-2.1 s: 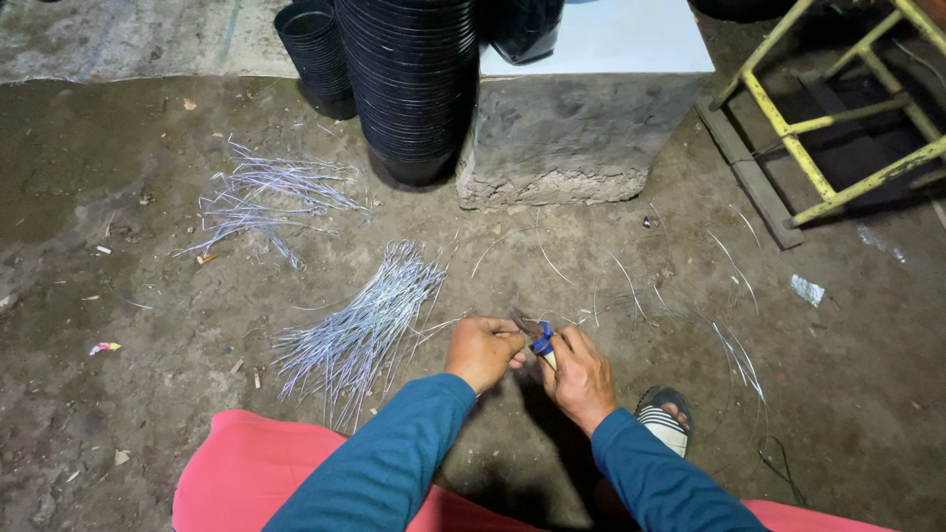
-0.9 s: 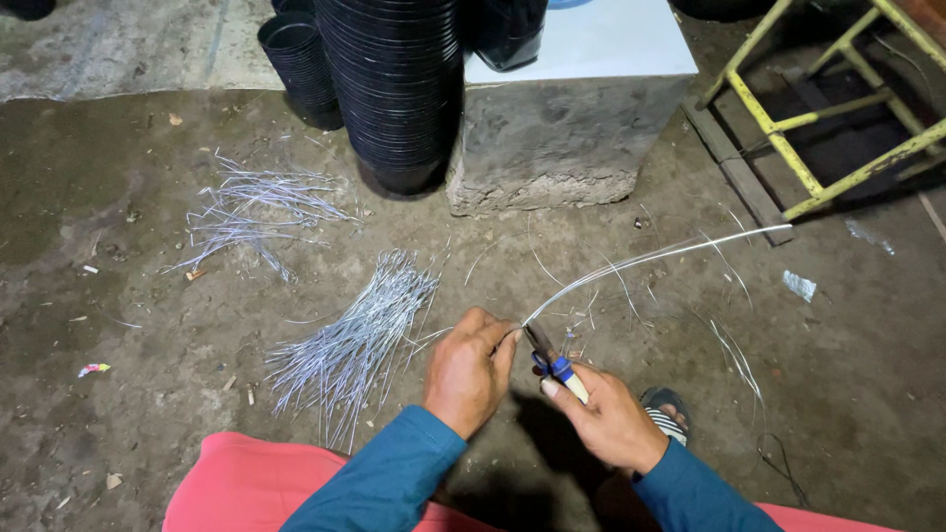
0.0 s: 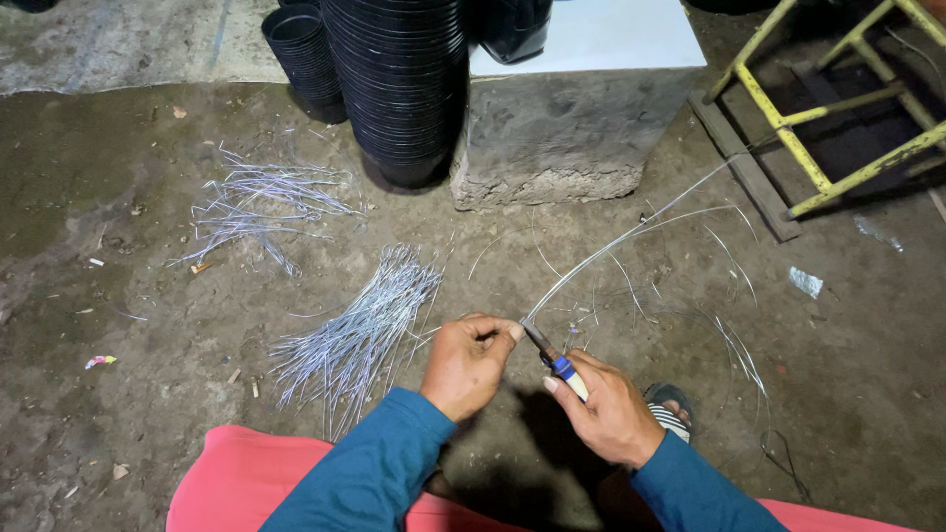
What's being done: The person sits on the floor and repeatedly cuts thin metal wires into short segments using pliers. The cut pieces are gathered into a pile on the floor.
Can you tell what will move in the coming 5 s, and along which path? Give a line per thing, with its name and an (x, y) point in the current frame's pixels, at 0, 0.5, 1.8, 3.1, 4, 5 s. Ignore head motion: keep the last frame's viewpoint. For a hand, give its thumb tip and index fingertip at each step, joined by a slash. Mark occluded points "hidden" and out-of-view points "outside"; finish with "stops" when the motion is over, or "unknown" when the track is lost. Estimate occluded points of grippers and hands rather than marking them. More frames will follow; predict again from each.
pliers with blue and cream handles: (557, 364) (556, 363) (561, 364) (558, 476) stops
bunch of thin silver wires: (618, 241) (613, 240) (599, 241) (499, 276) (531, 305) (553, 359)
left hand: (517, 333)/(520, 334) (518, 332)/(525, 332) (531, 342)/(547, 336) (510, 336)/(515, 331) (516, 323)/(521, 323) (540, 362)/(544, 355)
right hand: (549, 385)/(553, 367) (548, 387)/(548, 374) (550, 377)/(555, 380) (521, 380)/(521, 391) (552, 340)/(545, 315) (566, 362)/(560, 358)

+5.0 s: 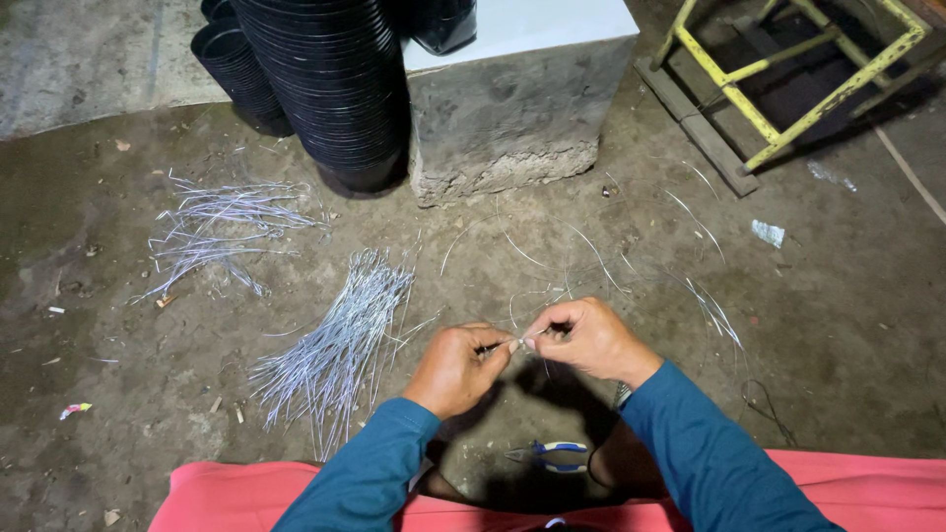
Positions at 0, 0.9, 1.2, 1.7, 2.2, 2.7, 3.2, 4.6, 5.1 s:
bunch of thin silver wires: (522, 344) (518, 342) (520, 341) (478, 349) hidden hidden hidden hidden hidden
bunch of thin silver wires with a loop: hidden hidden hidden hidden hidden hidden hidden (523, 278) (553, 279)
left hand: (507, 349)/(512, 342) (508, 347)/(509, 339) (513, 348)/(526, 333) (482, 361)/(487, 367) (254, 238)/(217, 252) (419, 318)/(421, 312) (431, 317)/(431, 318) (523, 289)/(529, 283) (550, 277)/(565, 285)
right hand: (535, 345)/(529, 342) (530, 342)/(530, 335) (529, 326)/(537, 323) (578, 298)/(586, 302) (584, 337)/(586, 334) (511, 335)/(504, 321) (477, 325)/(468, 321) (539, 275)/(527, 267) (563, 266)/(555, 254)

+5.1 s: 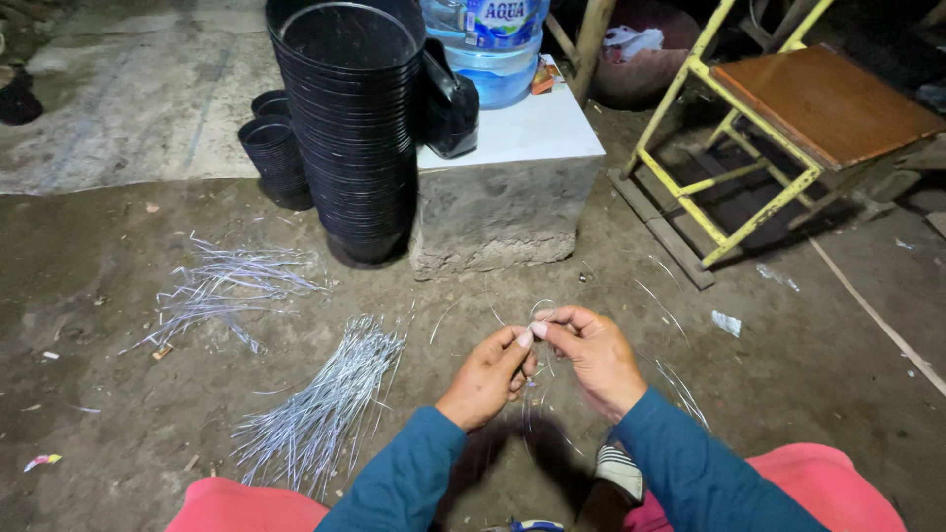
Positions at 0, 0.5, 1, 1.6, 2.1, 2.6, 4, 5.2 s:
bunch of thin silver wires with a loop: (531, 340) (549, 348) (551, 345) (551, 316) (552, 313) (549, 315) (542, 336) (553, 350)
left hand: (527, 337)/(541, 346) (545, 344)/(564, 367) (549, 351)/(554, 356) (524, 354)/(545, 365) (519, 356)/(541, 364) (536, 349)/(535, 326) (532, 341)/(535, 316) (542, 358)/(544, 343)
right hand: (539, 329)/(533, 319) (568, 333)/(550, 323) (558, 328)/(554, 338) (594, 266)/(594, 274) (605, 252)/(603, 254) (567, 295)/(564, 302) (552, 331)/(547, 341) (571, 355)/(564, 355)

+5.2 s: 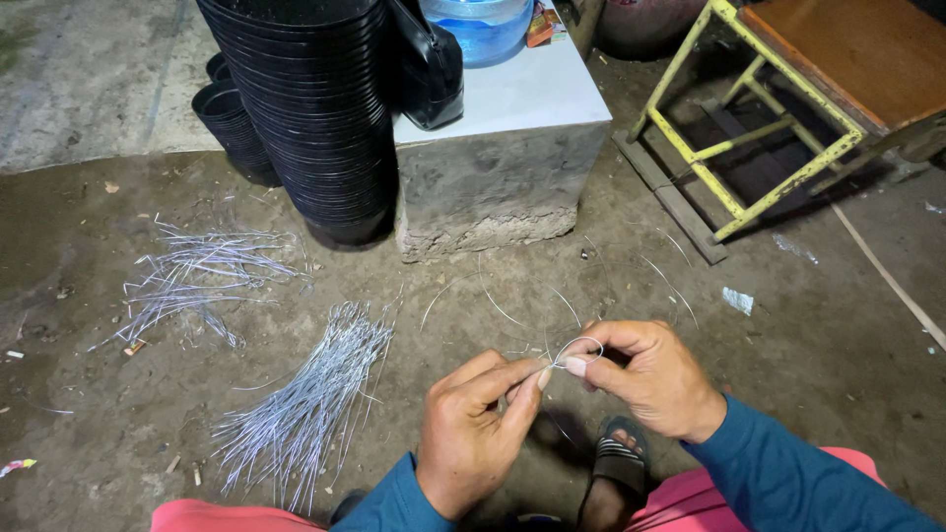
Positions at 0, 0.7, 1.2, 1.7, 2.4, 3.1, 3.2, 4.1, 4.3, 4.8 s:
bunch of thin silver wires with a loop: (553, 364) (540, 353) (548, 386) (538, 368) (542, 369) (536, 372) (534, 369) (550, 407) (538, 382) (530, 368)
left hand: (540, 380)/(542, 362) (529, 369)/(531, 359) (536, 402)/(543, 383) (525, 376)/(529, 364) (530, 380)/(533, 365) (522, 377)/(526, 369) (522, 374)/(522, 363) (540, 417)/(543, 410) (524, 389)/(528, 383) (519, 376)/(517, 364)
right hand: (573, 365)/(565, 362) (562, 367)/(561, 352) (566, 383)/(563, 369) (554, 382)/(543, 384) (561, 377)/(566, 366) (549, 388)/(537, 393) (550, 385)/(536, 385) (556, 394)/(552, 400) (546, 394)/(539, 399) (542, 390)/(546, 382)

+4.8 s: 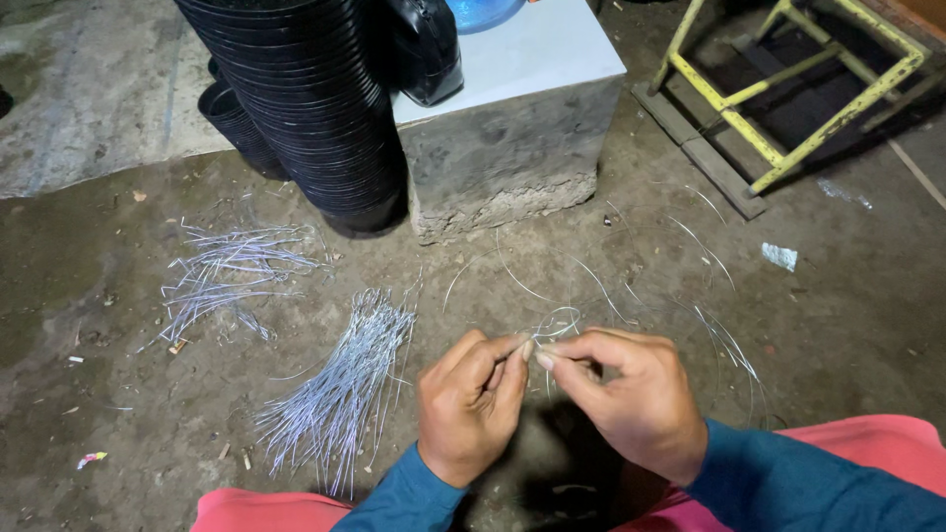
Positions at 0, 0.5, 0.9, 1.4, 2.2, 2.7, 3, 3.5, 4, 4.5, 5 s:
bunch of thin silver wires with a loop: (535, 340) (544, 369) (544, 364) (553, 376) (532, 348) (539, 367) (554, 382) (545, 365) (563, 393) (572, 411) (558, 390)
left hand: (523, 349)/(519, 336) (530, 383)/(536, 370) (520, 375)/(528, 362) (536, 381)/(540, 373) (514, 359)/(513, 353) (525, 378)/(529, 370) (540, 394)/(537, 384) (527, 385)/(532, 367) (537, 419)/(540, 405) (547, 438)/(543, 429) (527, 405)/(523, 400)
right hand: (550, 361)/(554, 352) (561, 365)/(567, 355) (554, 351)/(552, 362) (562, 365)/(550, 380) (561, 382)/(572, 346) (555, 379)/(555, 359) (562, 374)/(571, 381) (573, 376)/(562, 349) (572, 397)/(578, 391) (586, 427)/(595, 427) (589, 396)/(597, 388)

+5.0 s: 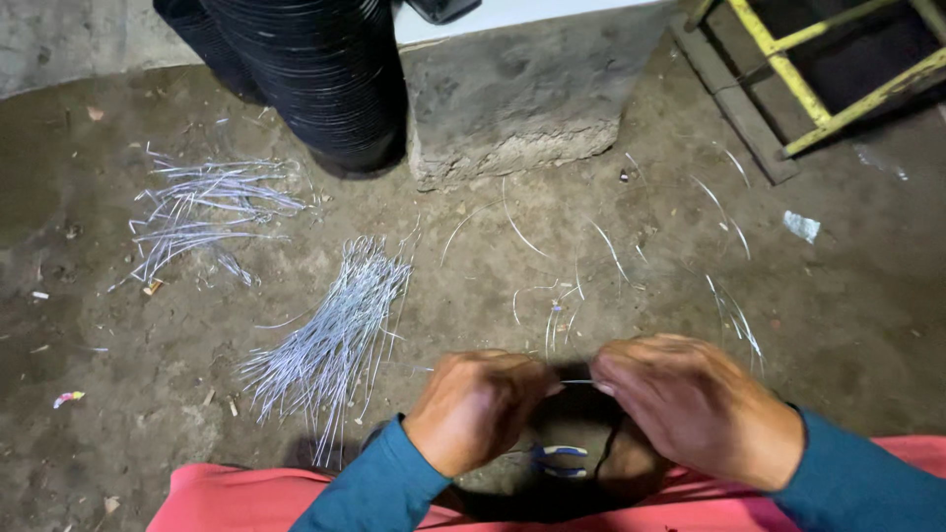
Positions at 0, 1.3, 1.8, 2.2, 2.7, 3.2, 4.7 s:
pliers with blue and cream handles: (553, 460) hidden hidden hidden (517, 351) (585, 336) (591, 354)
bunch of thin silver wires with a loop: (576, 383) hidden hidden hidden (370, 265) (571, 227) (580, 243)
left hand: (541, 397)/(537, 391) (478, 349)/(476, 329) unknown
right hand: (610, 392)/(621, 384) (385, 338)/(375, 357) (330, 426)/(333, 434) (285, 470)/(292, 462) (485, 384)/(484, 360) (567, 384)/(569, 377) (574, 389)/(589, 379)

